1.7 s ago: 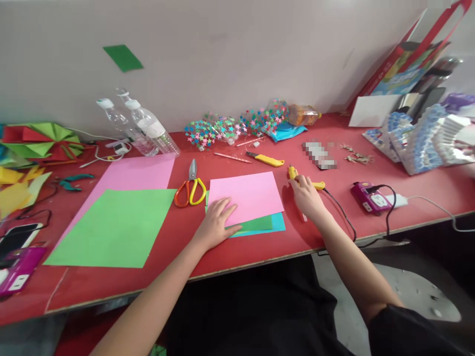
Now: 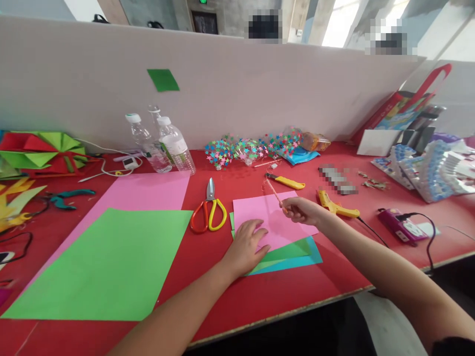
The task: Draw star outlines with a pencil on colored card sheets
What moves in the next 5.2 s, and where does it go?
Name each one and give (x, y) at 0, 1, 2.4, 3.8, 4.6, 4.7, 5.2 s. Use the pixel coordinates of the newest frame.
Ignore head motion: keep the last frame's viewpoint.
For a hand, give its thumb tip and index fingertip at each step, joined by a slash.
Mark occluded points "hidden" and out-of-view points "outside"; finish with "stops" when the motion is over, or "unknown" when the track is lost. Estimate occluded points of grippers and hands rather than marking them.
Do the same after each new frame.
pink patterned pencil: (277, 197) (303, 244) (282, 203) stops
small pink card sheet: (273, 222) (282, 228) stops
small green card sheet: (288, 252) (292, 260) (290, 267) stops
left hand: (268, 244)/(268, 233) (260, 240)/(253, 218) (270, 247)/(266, 229) (268, 249)/(262, 230) stops
right hand: (282, 207)/(285, 207) (278, 231)/(269, 218) (259, 208)/(261, 213) (261, 215)/(264, 216) stops

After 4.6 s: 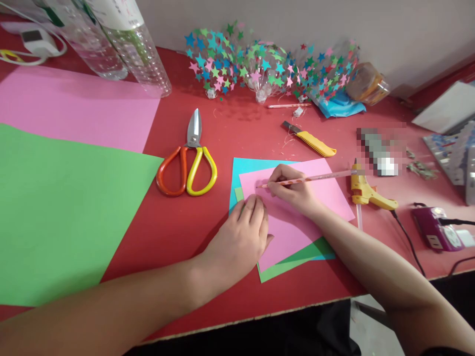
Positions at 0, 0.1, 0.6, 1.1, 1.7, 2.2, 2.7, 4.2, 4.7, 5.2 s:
pink patterned pencil: (312, 178) (312, 178) (313, 179) (317, 176) (316, 176) (315, 179) (312, 184) (321, 183) (318, 189) (317, 186)

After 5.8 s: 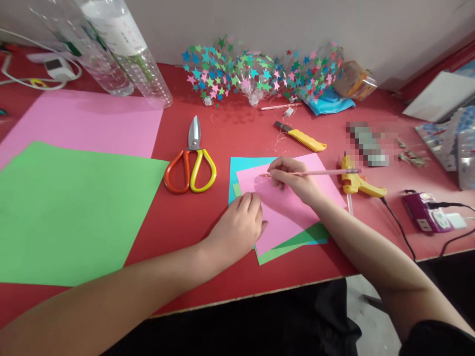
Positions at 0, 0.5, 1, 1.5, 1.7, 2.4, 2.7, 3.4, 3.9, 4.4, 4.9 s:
pink patterned pencil: (311, 173) (308, 188) (312, 189) (309, 187) (311, 186) (313, 188) (316, 185) (318, 183) (312, 189) (309, 193) (316, 192)
left hand: (264, 219)/(258, 200) (257, 218)/(258, 213) (261, 223)/(261, 210) stops
right hand: (271, 174)/(271, 173) (269, 189)/(270, 189) (270, 193)/(271, 196) (269, 193)/(271, 197) (268, 191)/(272, 194) (269, 188)/(274, 191) (272, 190)/(277, 192) (274, 192)/(277, 194) (265, 191)/(272, 195) (261, 192)/(269, 195) (269, 190)/(277, 194)

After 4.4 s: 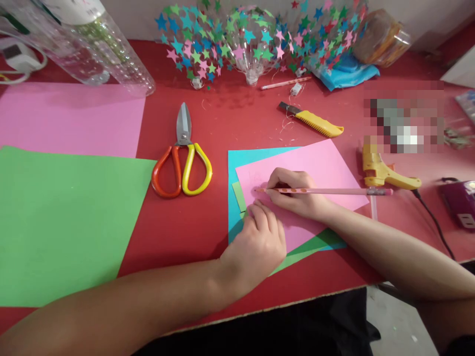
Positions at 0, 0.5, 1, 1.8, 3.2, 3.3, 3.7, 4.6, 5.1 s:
pink patterned pencil: (326, 191) (336, 191) (340, 188) (332, 198) (336, 191) (335, 193) (333, 196) (339, 200) (346, 197)
left hand: (268, 226)/(266, 210) (269, 226)/(267, 211) (272, 225)/(267, 211) (267, 226)/(268, 209) (249, 216)/(260, 211) stops
right hand: (266, 191)/(276, 195) (275, 188)/(286, 193) (281, 187)/(287, 191) (271, 197)/(281, 202) (282, 200)/(286, 202) (282, 201)/(287, 203) (280, 203)/(285, 208) (278, 198)/(286, 202) (283, 201)/(288, 205)

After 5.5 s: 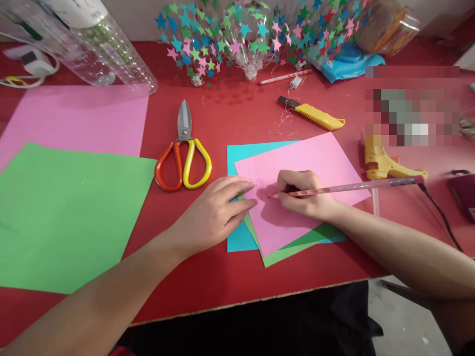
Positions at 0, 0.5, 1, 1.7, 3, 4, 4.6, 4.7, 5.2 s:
pink patterned pencil: (345, 188) (332, 195) (332, 196) (341, 192) (334, 193) (335, 176) (332, 176) (332, 176) (343, 176)
right hand: (282, 195)/(287, 199) (273, 197)/(279, 200) (271, 195)/(278, 199) (280, 190)/(289, 194) (280, 175)/(281, 176) (276, 179)/(284, 181) (279, 171)/(284, 175) (279, 171)/(284, 175) (281, 177)/(292, 179)

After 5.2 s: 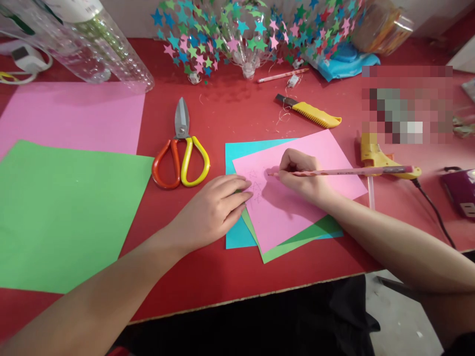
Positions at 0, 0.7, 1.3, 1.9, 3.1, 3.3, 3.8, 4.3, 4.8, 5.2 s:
pink patterned pencil: (340, 172) (334, 177) (324, 182) (330, 184) (333, 190) (332, 192) (346, 169) (334, 182) (331, 175) (328, 176)
right hand: (279, 175)/(290, 176) (275, 175)/(284, 177) (273, 175)/(277, 178) (275, 174)/(284, 177) (276, 180)/(284, 181) (276, 181)/(282, 184) (282, 167)/(287, 171) (276, 182)/(282, 185) (274, 180)/(281, 183) (275, 176)/(279, 177)

